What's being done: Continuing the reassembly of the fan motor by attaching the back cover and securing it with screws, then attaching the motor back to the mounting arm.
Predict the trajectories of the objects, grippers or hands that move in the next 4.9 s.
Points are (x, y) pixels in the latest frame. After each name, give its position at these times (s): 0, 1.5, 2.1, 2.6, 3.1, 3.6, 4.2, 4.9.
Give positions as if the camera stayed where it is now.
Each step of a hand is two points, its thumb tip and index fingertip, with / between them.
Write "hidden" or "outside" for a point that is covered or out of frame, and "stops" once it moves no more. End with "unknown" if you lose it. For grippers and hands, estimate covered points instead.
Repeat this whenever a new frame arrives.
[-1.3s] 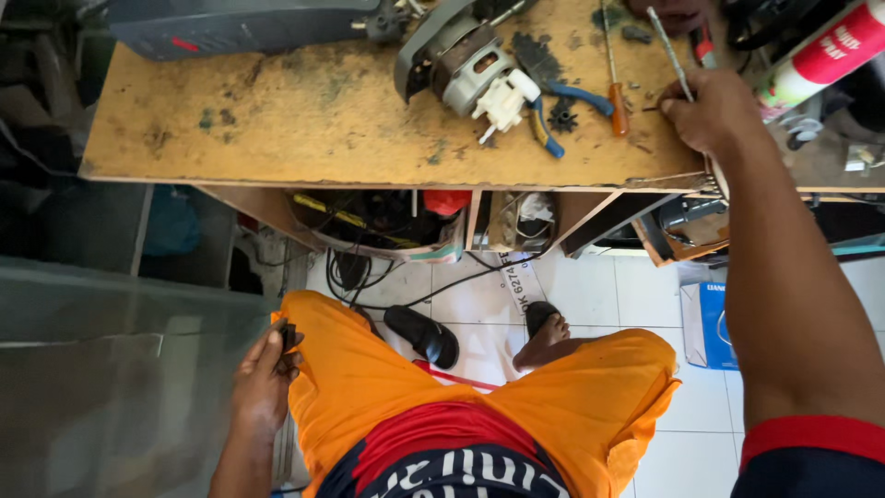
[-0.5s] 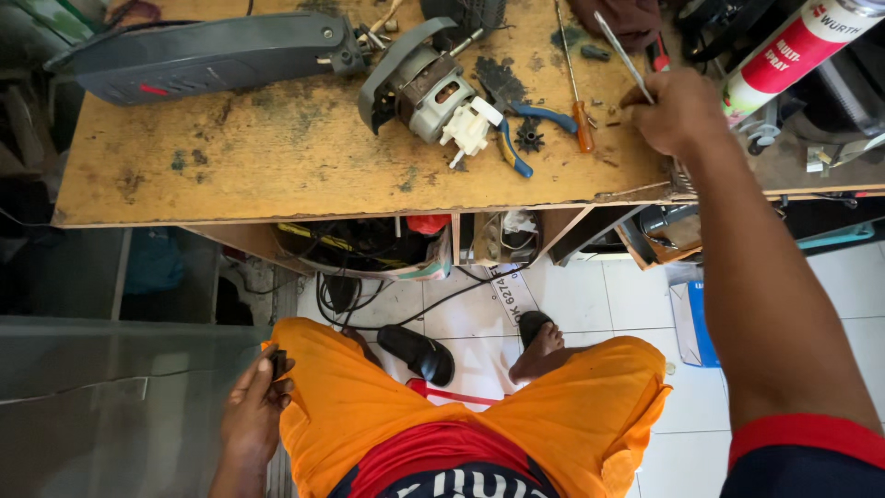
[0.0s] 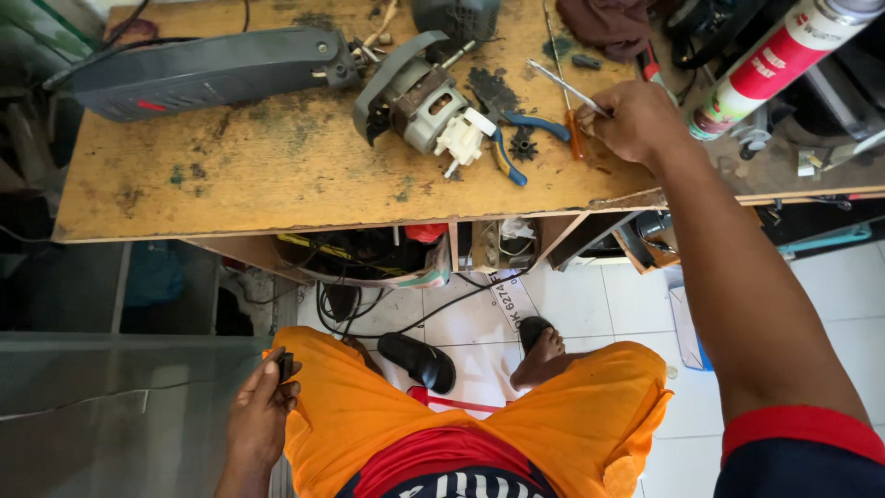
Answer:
long screwdriver with striped handle: (608, 116) (640, 107) (636, 107) (527, 217) (476, 251) (475, 248) (485, 245) (495, 231)
small black capacitor: (286, 365) (342, 312) (347, 312) (398, 248) (422, 253) (436, 241) (438, 224) (437, 221)
left hand: (273, 374)/(284, 358) (334, 323)/(342, 303) (343, 324)/(347, 303) (395, 266)/(393, 243) (415, 269)/(418, 249) (437, 261)/(432, 241) (441, 249)/(434, 230) (442, 246)/(433, 227)
right hand: (593, 130)/(586, 129) (616, 128)/(616, 123) (613, 128)/(612, 121) (491, 251)/(496, 229) (438, 273)/(442, 258) (436, 269)/(442, 256) (445, 259)/(451, 248) (455, 247)/(462, 236)

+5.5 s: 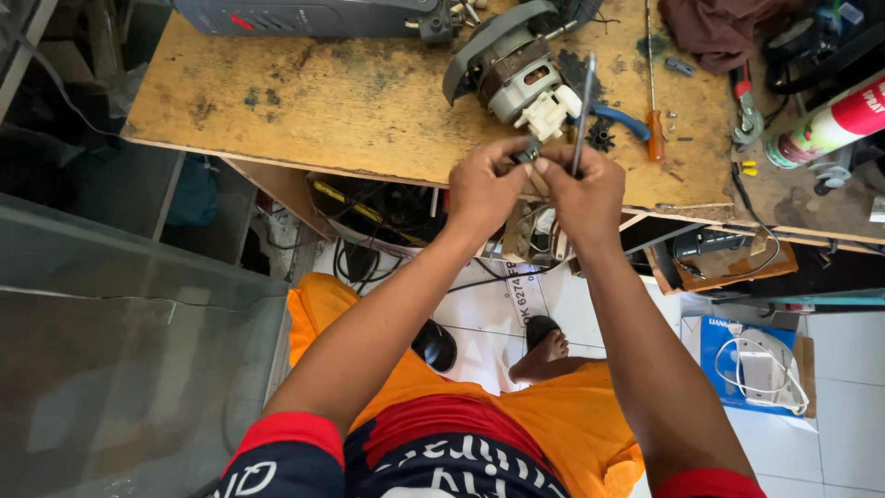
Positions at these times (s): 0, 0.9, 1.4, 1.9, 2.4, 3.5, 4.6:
long screwdriver with striped handle: (574, 169) (576, 139) (579, 131) (575, 134) (586, 135) (587, 148) (568, 146)
small black capacitor: (527, 152) (527, 131) (526, 127) (528, 128) (528, 137) (510, 125) (517, 122)
left hand: (535, 179)/(532, 153) (517, 152)/(527, 120) (521, 144)/(533, 122) (518, 142)/(534, 131) (535, 157)/(535, 134) (520, 143)/(503, 118) (533, 129)/(507, 125)
right hand: (537, 171)/(542, 164) (550, 135)/(551, 135) (547, 134)/(549, 135) (548, 137)/(548, 136) (554, 143)/(554, 140) (547, 151)/(551, 139) (533, 152)/(534, 148)

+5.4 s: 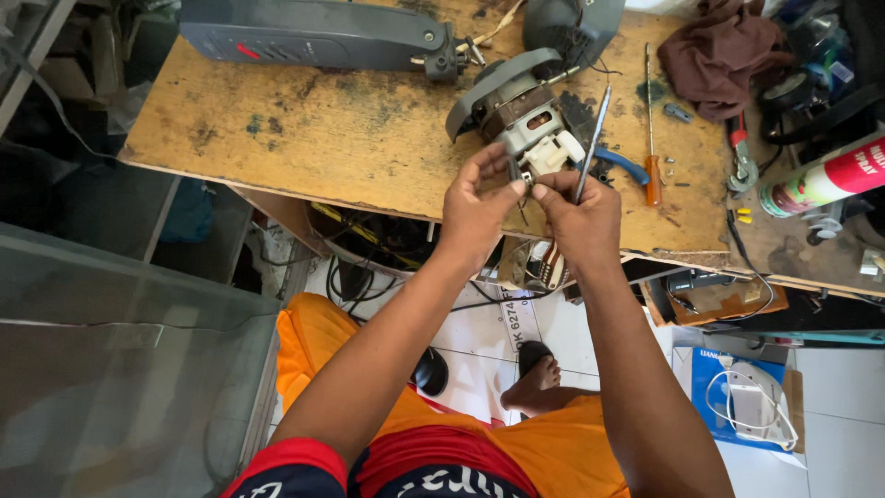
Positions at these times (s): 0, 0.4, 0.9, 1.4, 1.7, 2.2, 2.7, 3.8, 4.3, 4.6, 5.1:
long screwdriver with striped handle: (579, 190) (581, 189) (580, 186) (579, 187) (578, 183) (582, 250) (575, 239) (578, 230) stops
small black capacitor: (519, 172) (523, 180) (528, 187) (530, 185) (530, 182) (532, 179) (536, 174) stops
left hand: (525, 191)/(503, 151) (531, 211)/(518, 167) (534, 215)/(529, 180) (534, 209)/(529, 177) (534, 208)/(528, 176) (538, 204)/(530, 171) (543, 201)/(532, 168) stops
right hand: (535, 195)/(540, 189) (536, 193)/(543, 188) (541, 188)/(548, 186) (543, 187)/(547, 187) (562, 179)/(553, 185) (586, 270)/(579, 235) (579, 262)/(571, 229) (577, 256)/(567, 221) stops

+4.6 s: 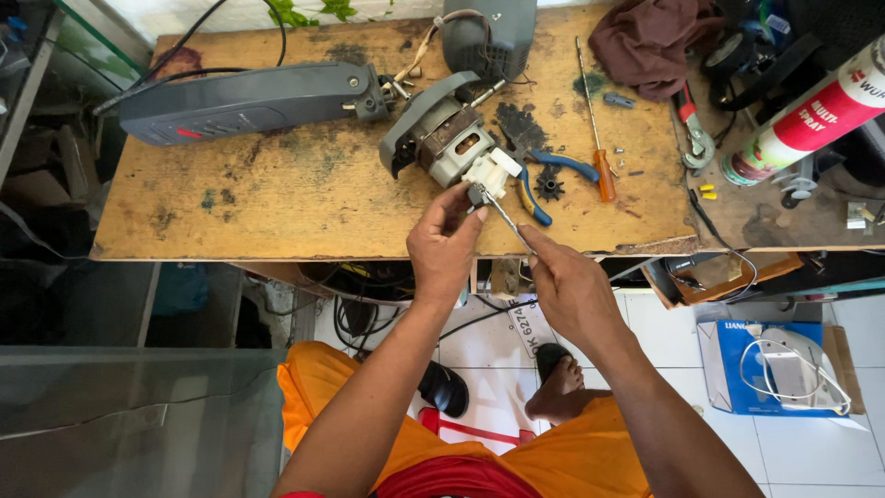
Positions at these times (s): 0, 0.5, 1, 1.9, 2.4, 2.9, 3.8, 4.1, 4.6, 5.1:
small black capacitor: (477, 194) (475, 199) (476, 197) (476, 197) (474, 196) (470, 194) (462, 194) (458, 196) (461, 195) (466, 194)
left hand: (490, 220)/(470, 192) (489, 223)/(469, 194) (490, 220)/(467, 190) (483, 222)/(468, 195) (482, 220)/(466, 192) (479, 219)/(462, 194) (464, 220)/(449, 199) (461, 219)/(449, 197) (466, 219)/(450, 203) (469, 214)/(452, 197)
right hand: (537, 271)/(521, 238) (532, 271)/(518, 240) (533, 269)/(518, 236) (533, 271)/(518, 238) (538, 270)/(524, 238) (540, 252)/(527, 227) (520, 259)/(515, 240) stops

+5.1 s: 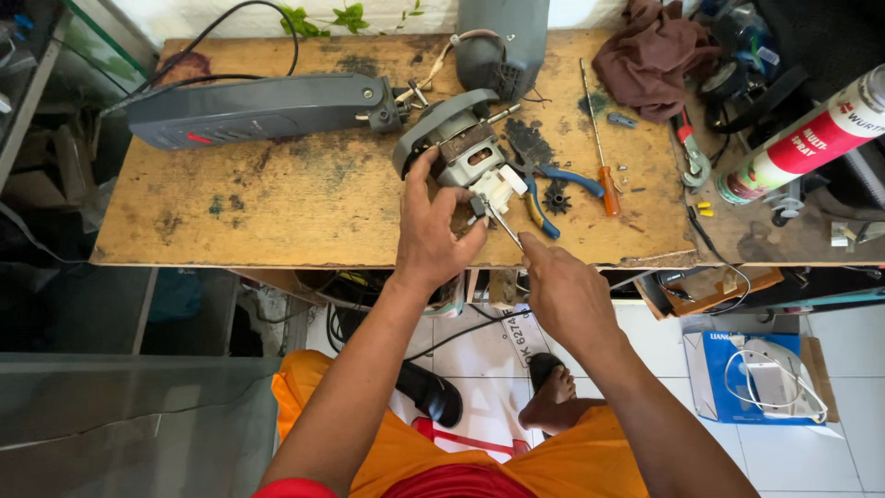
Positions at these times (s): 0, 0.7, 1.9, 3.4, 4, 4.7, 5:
long screwdriver with striped handle: (527, 253) (527, 245) (531, 245) (550, 268) (537, 253) (537, 244) (544, 249)
left hand: (481, 225)/(466, 208) (483, 225)/(466, 208) (485, 226)/(469, 209) (462, 175)/(430, 126) (463, 172)/(432, 124) (460, 178)/(428, 130) (466, 174)/(432, 124)
right hand: (529, 272)/(523, 255) (523, 263)/(516, 242) (521, 253)/(519, 231) (515, 244)/(512, 242) (503, 242)/(514, 242) (504, 225)/(507, 239) (509, 231)/(521, 237)

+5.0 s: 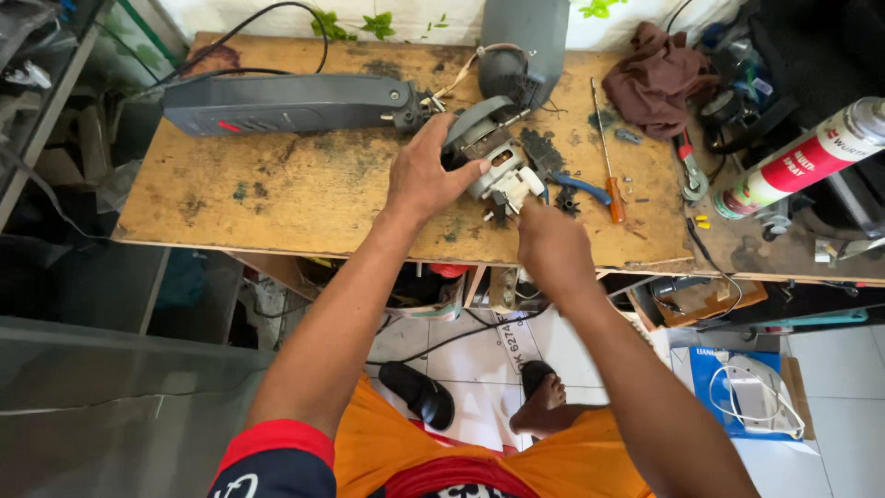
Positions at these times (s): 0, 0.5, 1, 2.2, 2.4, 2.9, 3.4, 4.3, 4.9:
long screwdriver with striped handle: (553, 252) (546, 242) (549, 245) (554, 242) (561, 252) (567, 250) (676, 234) (666, 190) (668, 191)
left hand: (487, 176)/(457, 128) (486, 177)/(457, 131) (487, 174)/(457, 131) (482, 174)/(448, 128) (484, 182)/(449, 134) (485, 186)/(452, 137) (483, 191)/(444, 143) (441, 188)/(431, 154) (440, 189)/(429, 156)
right hand: (521, 233)/(531, 239) (511, 227)/(518, 241) (517, 227)/(520, 222) (515, 216)/(513, 218) (519, 229)/(520, 220) (519, 225)/(519, 221) (590, 169)/(589, 165) (576, 153)/(582, 149) (510, 27)/(557, 41)

